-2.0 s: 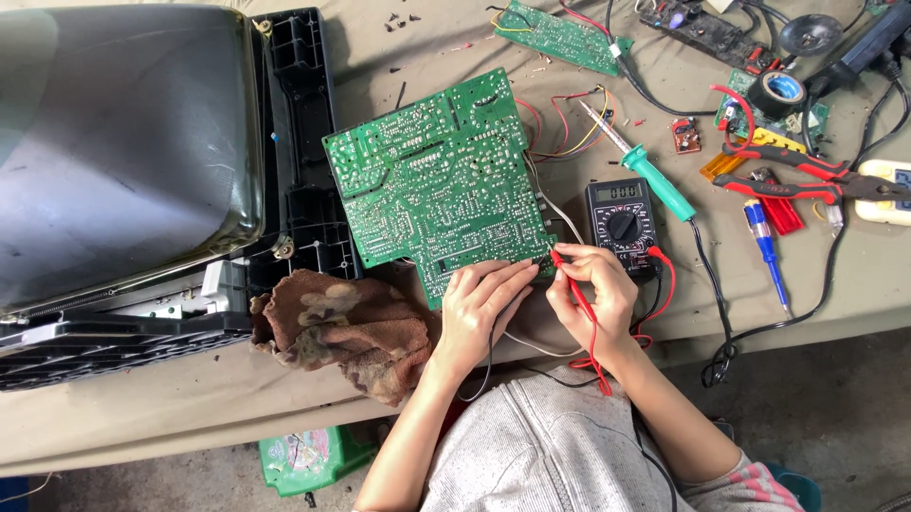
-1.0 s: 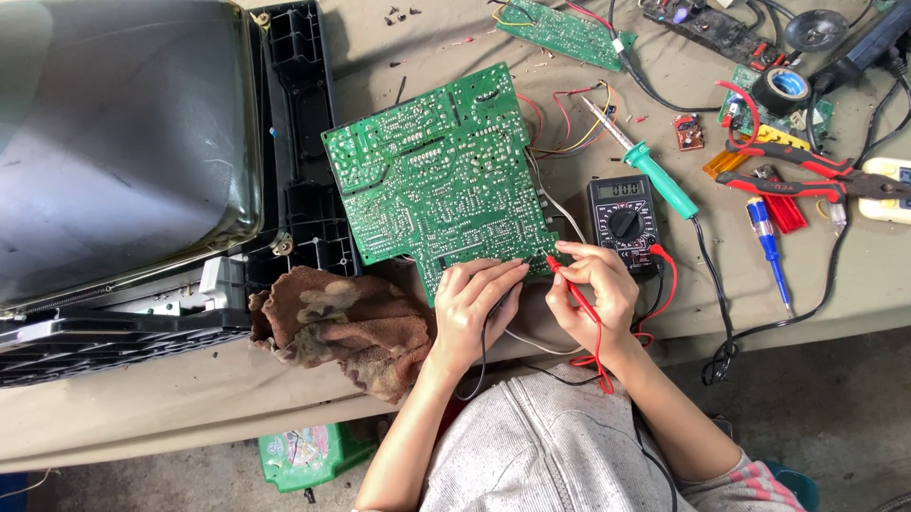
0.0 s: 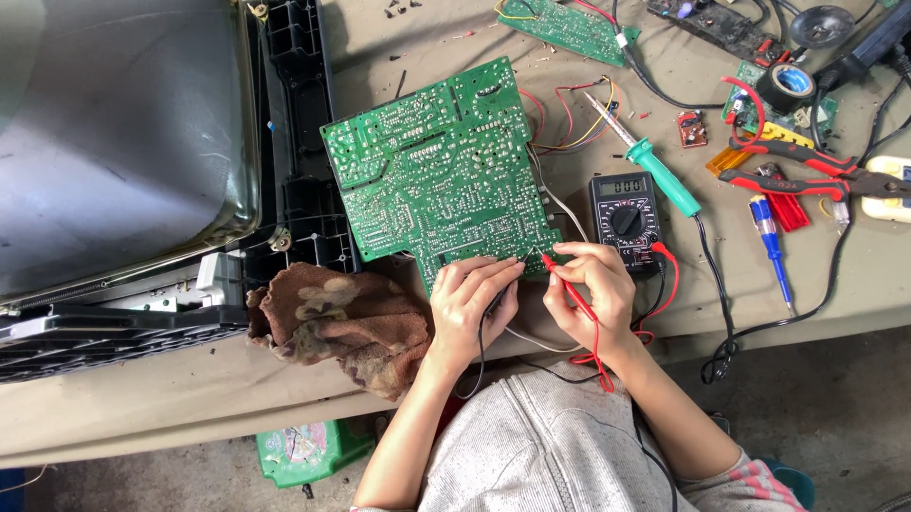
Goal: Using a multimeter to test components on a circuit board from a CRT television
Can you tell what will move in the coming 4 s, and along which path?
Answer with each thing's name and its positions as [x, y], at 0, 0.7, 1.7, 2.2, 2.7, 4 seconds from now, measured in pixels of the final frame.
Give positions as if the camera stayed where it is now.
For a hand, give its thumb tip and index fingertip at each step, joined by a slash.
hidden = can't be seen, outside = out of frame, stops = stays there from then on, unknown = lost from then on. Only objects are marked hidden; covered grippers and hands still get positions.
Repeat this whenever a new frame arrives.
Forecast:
large green circuit board: [437, 175] [437, 175] [431, 196] [421, 212] [414, 242] [420, 231]
red multimeter probe: [568, 286] [569, 289] [530, 235] [536, 222] [541, 240] [427, 236]
black multimeter probe: [495, 302] [495, 305] [341, 198] [335, 253] [327, 324] [335, 277]
left hand: [512, 277]/[521, 267] [513, 282]/[521, 270] [333, 175]/[309, 151] [282, 221]/[276, 181] [339, 320]/[336, 262] [345, 251]/[355, 243]
right hand: [557, 271]/[559, 278] [557, 274]/[559, 279] [485, 247]/[508, 193] [494, 235]/[503, 188] [516, 241]/[524, 183] [404, 229]/[411, 234]

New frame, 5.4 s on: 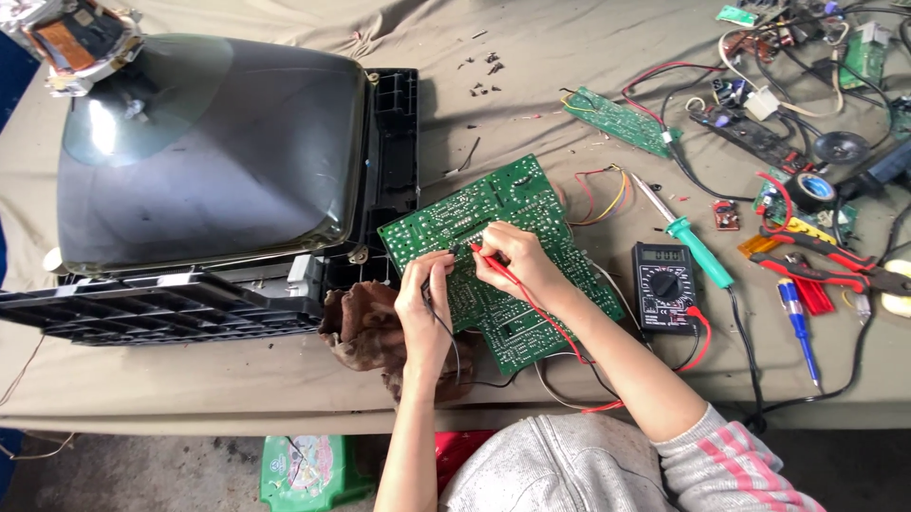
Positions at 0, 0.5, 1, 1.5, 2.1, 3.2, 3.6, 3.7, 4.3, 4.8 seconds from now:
red multimeter probe: [497, 265] [497, 264] [500, 266] [499, 265] [507, 260] [515, 259] stops
left hand: [437, 262]/[451, 261] [439, 262]/[453, 261] [445, 265]/[456, 256] [443, 264]/[455, 259] [448, 265]/[461, 260] [453, 265]/[464, 262] [458, 265]/[468, 261] [458, 264]/[468, 261] [458, 264]/[468, 262] [466, 268]/[475, 261]
right hand: [477, 252]/[489, 258] [478, 252]/[490, 258] [482, 250]/[492, 256] [482, 251]/[492, 257] [488, 250]/[495, 252] [497, 250]/[504, 251] stops

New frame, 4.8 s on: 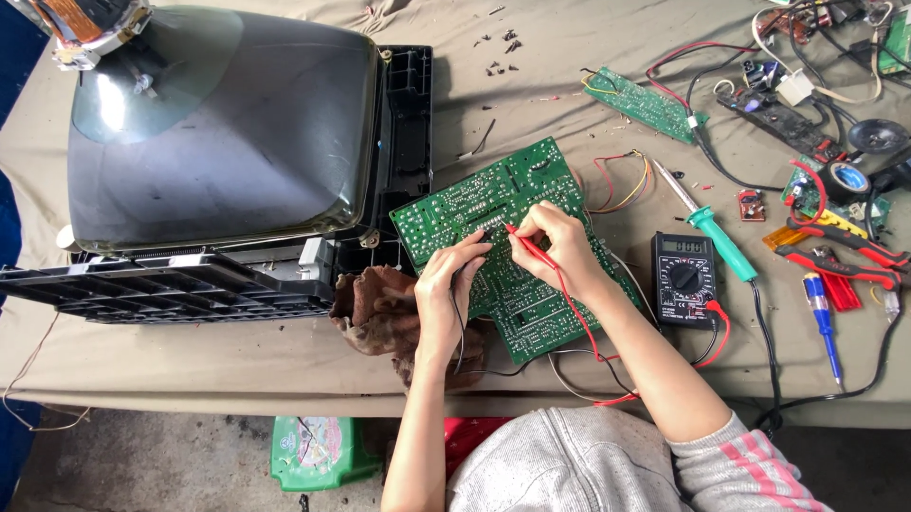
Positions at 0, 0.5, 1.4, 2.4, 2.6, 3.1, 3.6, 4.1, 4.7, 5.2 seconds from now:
red multimeter probe: [532, 247] [531, 248] [534, 245] [532, 249] [533, 249] [531, 252] [527, 253] [525, 256] [582, 265] [584, 263]
black multimeter probe: [455, 270] [457, 271] [454, 268] [454, 268] [455, 268] [446, 269] [453, 270] [453, 271] [460, 290] [522, 288]
left hand: [482, 254]/[491, 247] [480, 253]/[489, 248] [470, 249]/[483, 245] [474, 251]/[483, 247] [474, 251]/[483, 247] [459, 248]/[474, 245] [467, 250]/[480, 249] [465, 254]/[477, 253] [477, 270]/[495, 266] [532, 282]/[544, 275]
right hand: [515, 237]/[521, 235] [514, 236]/[520, 235] [515, 236]/[524, 236] [514, 238]/[523, 239] [514, 238]/[525, 240] [513, 239]/[524, 244] [510, 241]/[520, 244] [511, 244]/[519, 246] [555, 260]/[563, 252] [570, 256]/[572, 254]

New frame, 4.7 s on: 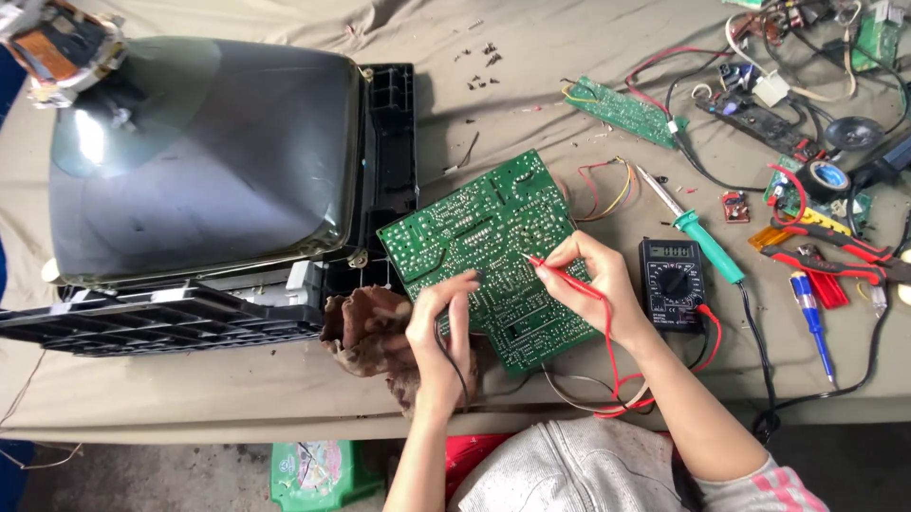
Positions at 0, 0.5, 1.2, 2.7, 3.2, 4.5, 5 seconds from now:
red multimeter probe: [567, 279] [568, 278] [557, 236] [541, 243] [539, 248] [551, 242] [550, 246]
black multimeter probe: [444, 313] [507, 307] [501, 248] [494, 235] [497, 235] stops
left hand: [461, 291]/[478, 287] [517, 300]/[528, 292] [513, 248]/[516, 234] [496, 239]/[503, 237] stops
right hand: [540, 275]/[547, 267] [554, 271]/[557, 269] [548, 236]/[552, 225] [533, 237]/[544, 243] [530, 248]/[537, 243] [540, 242]/[549, 241] [539, 245]/[548, 243]

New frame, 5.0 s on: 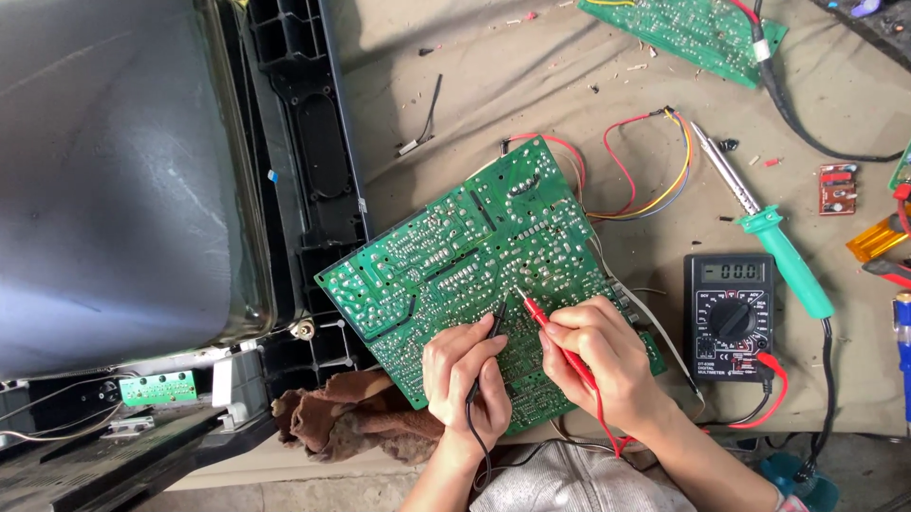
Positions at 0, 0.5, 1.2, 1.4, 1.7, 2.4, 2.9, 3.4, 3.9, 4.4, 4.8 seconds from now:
red multimeter probe: [559, 340] [552, 344] [561, 351] [566, 356] [556, 353] [546, 354] stops
black multimeter probe: [487, 344] [490, 340] [480, 357] [482, 356] [474, 360] [462, 365] stops
left hand: [488, 362]/[498, 339] [491, 362]/[502, 338] [484, 379]/[499, 349] [481, 383]/[496, 355] [480, 380]/[493, 351] [465, 382]/[479, 352] stops
right hand: [543, 337]/[556, 335] [538, 335]/[554, 342] [546, 350]/[554, 343] [549, 352]/[562, 351] [538, 349]/[554, 350] [528, 348]/[540, 349] stops

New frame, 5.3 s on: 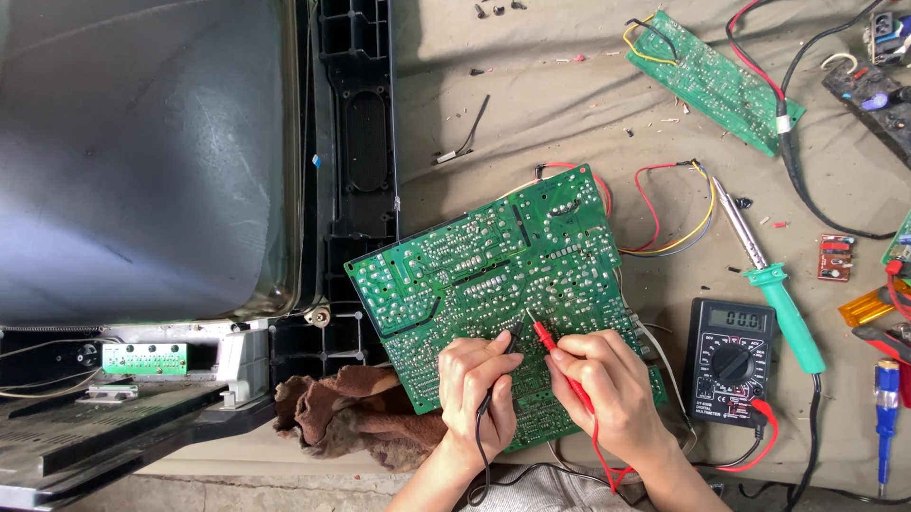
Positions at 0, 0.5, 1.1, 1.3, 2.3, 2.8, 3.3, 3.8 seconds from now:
red multimeter probe: [564, 366] [563, 365] [562, 364] [563, 366] [513, 352] [510, 349] [511, 337] [507, 342]
black multimeter probe: [500, 364] [500, 362] [499, 362] [498, 361] [441, 356] [445, 350] [459, 341] [448, 367]
left hand: [502, 385]/[514, 359] [501, 384]/[513, 358] [502, 382]/[514, 356] [499, 387]/[511, 359] [443, 377]/[456, 350] [447, 375]/[459, 348] [458, 371]/[463, 348] [457, 373]/[465, 348]
right hand: [551, 359]/[562, 359] [551, 357]/[562, 359] [550, 356]/[561, 363] [551, 359]/[561, 362] [502, 353]/[510, 346] [500, 347]/[510, 349] [509, 345]/[522, 354] [505, 346]/[515, 347]

